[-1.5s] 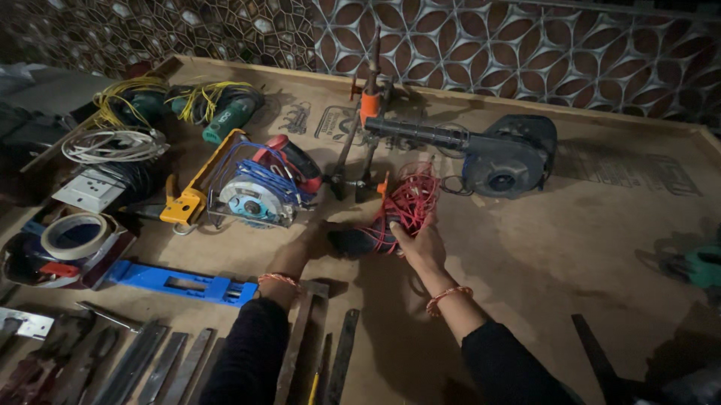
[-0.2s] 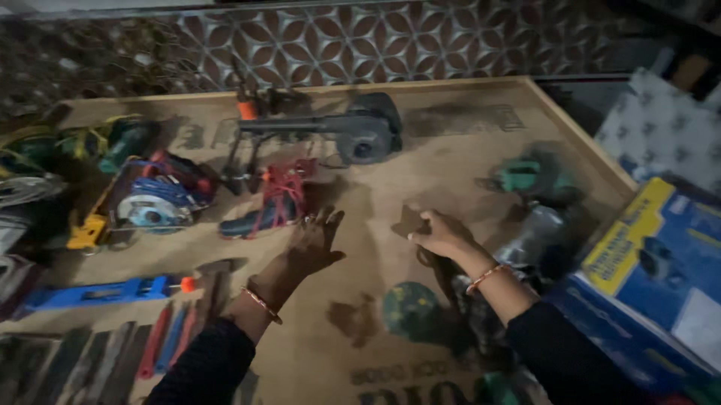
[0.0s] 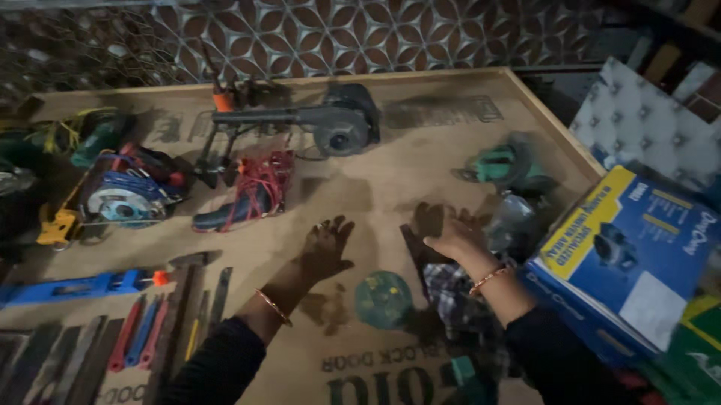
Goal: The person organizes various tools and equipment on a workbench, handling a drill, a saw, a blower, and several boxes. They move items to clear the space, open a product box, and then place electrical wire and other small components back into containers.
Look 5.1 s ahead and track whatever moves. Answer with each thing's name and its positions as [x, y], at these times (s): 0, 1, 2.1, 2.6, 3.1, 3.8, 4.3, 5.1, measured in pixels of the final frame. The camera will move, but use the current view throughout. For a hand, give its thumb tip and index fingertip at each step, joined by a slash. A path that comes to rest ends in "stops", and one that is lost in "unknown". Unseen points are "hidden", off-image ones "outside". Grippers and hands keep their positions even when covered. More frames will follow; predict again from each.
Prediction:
green abrasive disc: [383, 299] [387, 291] [349, 266] [353, 280] [340, 310] [313, 337] [364, 361] [364, 361]
thin bent metal rod: hidden hidden hidden hidden hidden [382, 367] [333, 341] [270, 364]
left hand: [352, 265]/[350, 220] [390, 328]/[365, 272] [341, 262]/[336, 256] [342, 276]/[337, 270] [329, 307]/[324, 298] [294, 329]/[276, 320] [299, 321]/[310, 318] [229, 384]/[215, 358]
right hand: [426, 241]/[445, 207] [397, 287]/[401, 264] [413, 293]/[408, 270] [407, 331]/[401, 312] [387, 340]/[380, 326] [394, 249]/[384, 246] [348, 232]/[335, 245] [286, 320]/[296, 298]

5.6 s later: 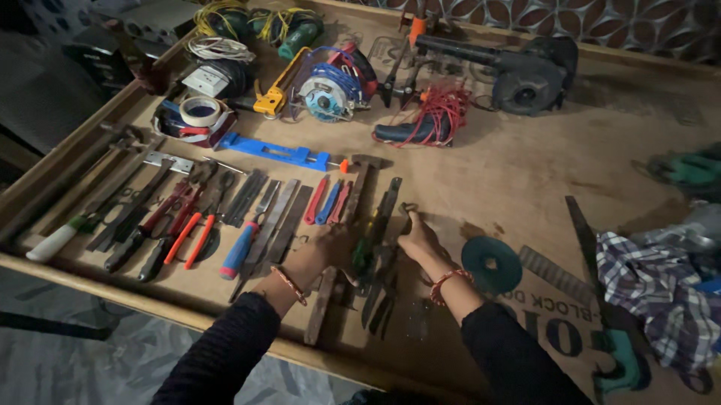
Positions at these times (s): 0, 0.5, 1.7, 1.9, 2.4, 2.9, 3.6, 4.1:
green abrasive disc: [491, 264] [491, 264] [491, 264] [491, 264] [498, 270] [517, 272] [501, 240] [456, 236]
thin bent metal rod: [397, 243] [390, 241] [415, 246] [427, 243] stops
perforated metal plate: [554, 273] [554, 273] [554, 273] [554, 273] [554, 273] [554, 273] [554, 273] [541, 288]
left hand: [353, 282]/[358, 229] [358, 266]/[358, 231] [385, 252]/[375, 236] [395, 240]/[383, 226] [430, 281]/[431, 236] [435, 288]/[432, 243] [460, 236]/[457, 233] [423, 232]/[419, 232]
right hand: [402, 238]/[414, 210] [392, 232]/[402, 206] [411, 237]/[427, 213] [449, 241]/[472, 216] [483, 284]/[495, 252] [493, 281]/[521, 252] [525, 282]/[542, 270] [535, 306]/[547, 284]

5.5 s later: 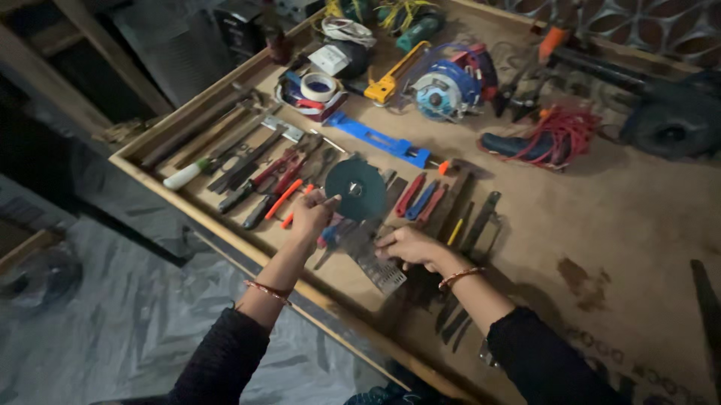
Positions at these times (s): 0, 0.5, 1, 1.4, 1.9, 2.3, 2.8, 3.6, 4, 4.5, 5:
green abrasive disc: [355, 189] [348, 189] [353, 188] [379, 202] [524, 285] [546, 308] [541, 293] [538, 303] [537, 300] [562, 341] [562, 341]
perforated metal plate: [375, 261] [377, 266] [375, 270] [283, 281] stops
hand saw with green handle: [712, 321] [712, 321] [712, 321] [712, 321] [712, 321] [712, 321] [699, 385] [670, 382] [637, 351] [630, 304] [509, 266]
left hand: [337, 197]/[336, 202] [331, 198]/[329, 205] [336, 197]/[336, 201] [358, 212]/[353, 217] [447, 274]/[449, 262] [503, 316]/[510, 299] [502, 302]/[517, 260] [493, 309]/[516, 272] [495, 311]/[512, 271] [511, 295]/[523, 268] [433, 266]/[436, 235]
right hand: [379, 252]/[376, 244] [382, 264]/[380, 258] [386, 258]/[385, 251] [422, 204]/[417, 216] [544, 289]/[544, 291] [584, 345]/[600, 343] outside/[640, 393] outside/[624, 396] [586, 356]/[605, 358] [575, 310]/[580, 299] [479, 304]/[502, 263]

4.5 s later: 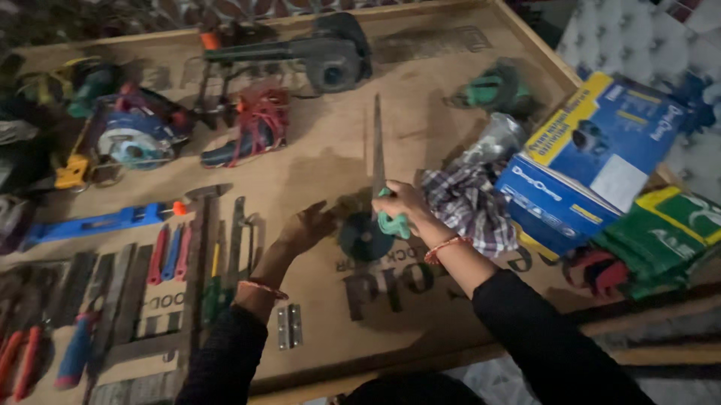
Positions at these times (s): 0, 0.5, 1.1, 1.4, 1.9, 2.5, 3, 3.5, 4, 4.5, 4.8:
hand saw with green handle: [380, 174] [307, 210] [311, 227] [306, 230] [309, 230] [288, 226] stops
checkered cloth: [470, 208] [470, 208] [470, 208] [470, 208] [470, 208] [470, 208] [470, 208] [470, 208] [479, 199] [419, 222] [402, 229]
blue and yellow product box: [586, 158] [586, 158] [586, 158] [586, 158] [586, 158] [586, 158] [586, 158] [586, 158] [614, 140] [591, 127] [591, 127]
left hand: [341, 228]/[339, 202] [264, 257]/[249, 231] [274, 263]/[264, 239] [280, 258]/[271, 233] [282, 264]/[272, 252] [268, 271]/[258, 237] [297, 257]/[291, 241] [430, 207]/[433, 171] [493, 211]/[496, 158] [422, 203]/[415, 188] [409, 200]/[409, 188]
right hand: [376, 203]/[380, 193] [323, 254]/[318, 211] [315, 283]/[314, 244] [309, 293]/[311, 253] [304, 294]/[318, 252] [306, 258]/[328, 219] [352, 229]/[371, 196] [502, 135]/[529, 97] [548, 132]/[573, 106] [480, 128]/[478, 100] [441, 144]/[439, 125]

